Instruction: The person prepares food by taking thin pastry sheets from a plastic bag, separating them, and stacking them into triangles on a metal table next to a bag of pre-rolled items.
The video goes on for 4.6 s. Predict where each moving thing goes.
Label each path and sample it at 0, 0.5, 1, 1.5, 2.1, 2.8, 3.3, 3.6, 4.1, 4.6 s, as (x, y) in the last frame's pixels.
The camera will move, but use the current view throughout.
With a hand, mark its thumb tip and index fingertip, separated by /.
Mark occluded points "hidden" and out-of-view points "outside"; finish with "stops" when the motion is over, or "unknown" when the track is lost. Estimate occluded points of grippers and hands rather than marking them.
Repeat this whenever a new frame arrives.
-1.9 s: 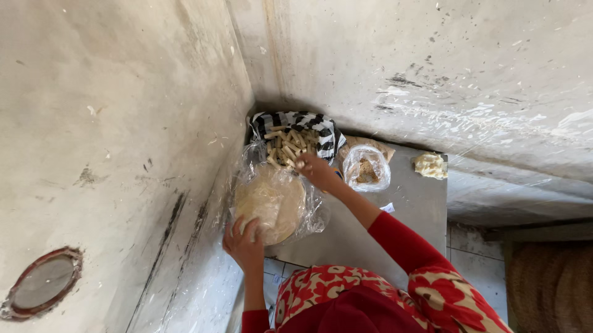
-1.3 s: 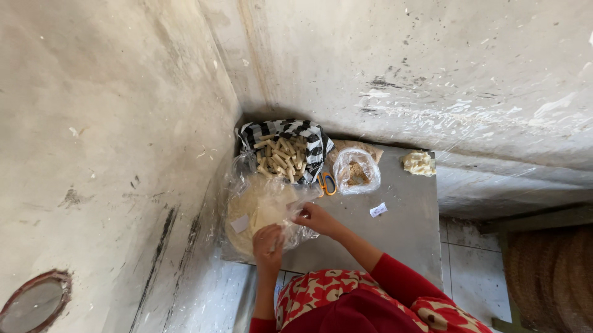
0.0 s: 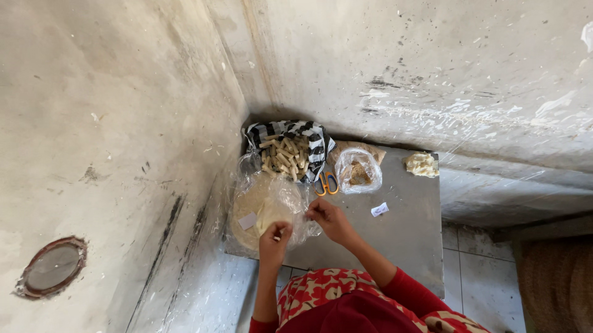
clear plastic bag of pastry sheets: (276, 211) (270, 214) (268, 215) (266, 212) (266, 211) (252, 222) (256, 230) (257, 237) (260, 237) (265, 235)
left hand: (289, 228)/(290, 228) (256, 239)/(260, 237) (241, 241)/(247, 237) (291, 237)/(254, 221) (278, 219)/(239, 217) (260, 230)/(264, 218) (267, 233)/(282, 217) (275, 226)/(291, 213) (275, 229)/(290, 216) (279, 229)/(292, 217)
right hand: (311, 214)/(312, 213) (279, 232)/(273, 225) (300, 204)/(295, 196) (305, 225)/(301, 220) (303, 227)/(303, 221) (299, 222)/(300, 216) (298, 230)/(299, 206) (300, 230)/(295, 214) (301, 225)/(301, 223) (301, 230)/(302, 223)

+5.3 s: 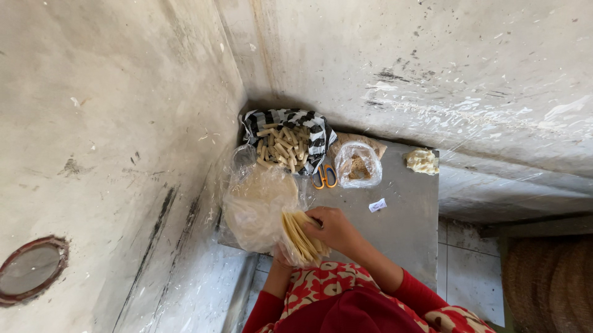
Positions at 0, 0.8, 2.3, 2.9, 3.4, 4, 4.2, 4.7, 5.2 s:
clear plastic bag of pastry sheets: (262, 225) (259, 210) (261, 209) (259, 207) stops
stack of triangular pastry sheets: (310, 237) (342, 218) (351, 213) (351, 213) (351, 213) (351, 213) (351, 213) (351, 213) (347, 212)
small white paper label: (377, 205) (377, 205) (377, 205) (374, 209) (368, 193) (359, 172) stops
left hand: (288, 224)/(300, 213) (267, 217)/(257, 210) (264, 200)/(239, 192) (270, 211)/(254, 204) (324, 234)/(323, 223) (343, 151)/(344, 136) (358, 154)/(346, 139) (352, 152)/(346, 150) (332, 206)/(328, 190)
right hand: (305, 225)/(304, 216) (351, 210)/(353, 207) (311, 215)/(309, 207) (380, 209)/(378, 205) (352, 180)/(356, 180) (370, 165)/(390, 150) (371, 159)/(385, 145) (365, 150)/(367, 148) (351, 200)/(349, 192)

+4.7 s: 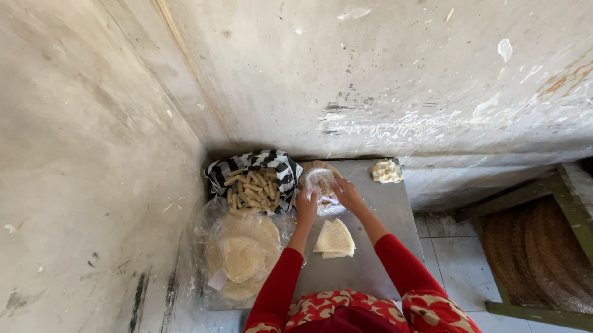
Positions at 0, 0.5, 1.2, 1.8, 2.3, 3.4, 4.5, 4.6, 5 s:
stack of triangular pastry sheets: (335, 240) (329, 246) (331, 255) (332, 253) (335, 254) stops
thin triangular pastry sheet: hidden hidden hidden (360, 230) (367, 218) stops
thin triangular pastry sheet: hidden hidden hidden hidden hidden (349, 256) (364, 232) stops
left hand: (317, 187)/(311, 185) (313, 245)/(305, 230) (317, 258)/(305, 244) (329, 262)/(316, 251) (329, 257)/(324, 255) (328, 248)/(330, 245) (331, 252)/(324, 245) (336, 252)/(327, 242) (344, 250)/(340, 246)
right hand: (329, 181)/(330, 178) (330, 231)/(326, 225) (334, 249)/(340, 243) (369, 226)/(372, 222) (343, 252)/(347, 238) (349, 246)/(351, 244) (369, 226)/(373, 221) stops

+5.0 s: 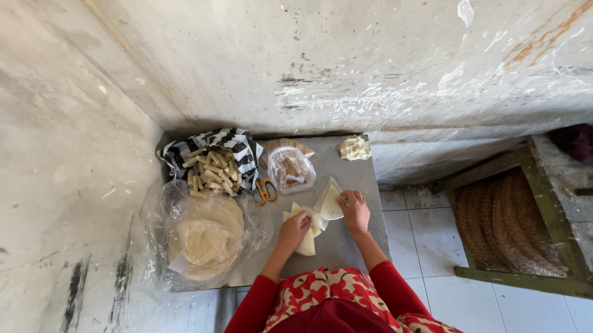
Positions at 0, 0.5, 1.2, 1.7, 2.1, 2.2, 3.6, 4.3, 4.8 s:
thin triangular pastry sheet: (316, 222) (319, 229) (333, 214) (333, 211) (334, 203) stops
thin triangular pastry sheet: hidden hidden hidden hidden (316, 224) (317, 223) (338, 226) (339, 225) (334, 214)
left hand: (312, 223)/(309, 219) (313, 237)/(309, 231) (310, 233)/(308, 225) (306, 216)/(304, 202) (299, 214)/(313, 213) (301, 215)/(313, 214) (300, 224)/(304, 220) (307, 226)/(312, 223) (305, 228)/(294, 215)
right hand: (338, 199)/(342, 196) (325, 216)/(315, 225) (342, 206)/(346, 201) (333, 206)/(336, 201) (322, 221)/(327, 208) (322, 220)/(327, 207) (346, 216)/(349, 213) (346, 215)/(356, 204) (345, 222)/(348, 222)

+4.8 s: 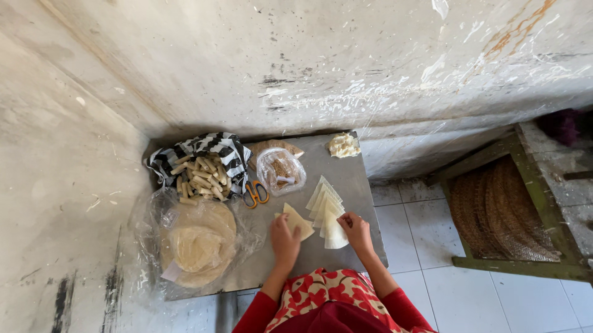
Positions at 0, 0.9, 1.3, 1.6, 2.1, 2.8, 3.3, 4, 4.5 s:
stack of triangular pastry sheets: (296, 223) (295, 225) (294, 224) (295, 225) (292, 229) (294, 236) (292, 241) (286, 233) (298, 239)
thin triangular pastry sheet: hidden hidden hidden hidden hidden (295, 232) (299, 246) (327, 240) (327, 242)
left hand: (299, 227)/(288, 215) (287, 227)/(280, 228) (288, 228)/(275, 220) (291, 229)/(280, 223) (290, 225)/(286, 223) (287, 224)/(290, 222) (289, 231)/(290, 224) (279, 225)/(278, 220) (292, 233)/(292, 224)
right hand: (339, 220)/(342, 219) (337, 217)/(341, 217) (336, 218)/(341, 213) (306, 225)/(307, 216) (300, 227)/(302, 217) (305, 232)/(305, 226) (308, 240)/(304, 237) (330, 222)/(337, 214) (332, 223)/(339, 211)

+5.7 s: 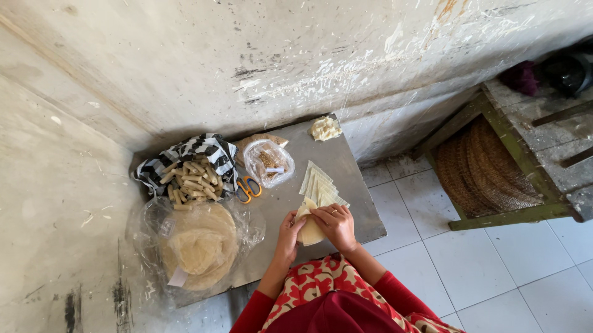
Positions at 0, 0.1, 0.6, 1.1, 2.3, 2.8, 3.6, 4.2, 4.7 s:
stack of triangular pastry sheets: (310, 225) (311, 224) (310, 225) (309, 226) (292, 223) (298, 223) (309, 219) (313, 207) (297, 210)
thin triangular pastry sheet: hidden hidden (312, 222) (309, 216) (327, 224) (330, 222) hidden hidden hidden
thin triangular pastry sheet: hidden hidden hidden hidden hidden hidden (313, 215) (318, 208) (326, 223)
left hand: (303, 217)/(305, 212) (300, 213)/(305, 211) (295, 209)/(303, 210) (299, 211)/(303, 213) (272, 214)/(277, 212) (280, 213)/(284, 213) (306, 219)/(301, 209) (311, 217)/(296, 199) (291, 220)/(276, 206)
right hand: (315, 216)/(314, 209) (315, 215)/(315, 209) (313, 215)/(314, 211) (313, 216)/(312, 213) (332, 215)/(337, 207) (328, 211)/(330, 205) (320, 214)/(319, 213) (324, 221)/(326, 208) (340, 219)/(333, 208)

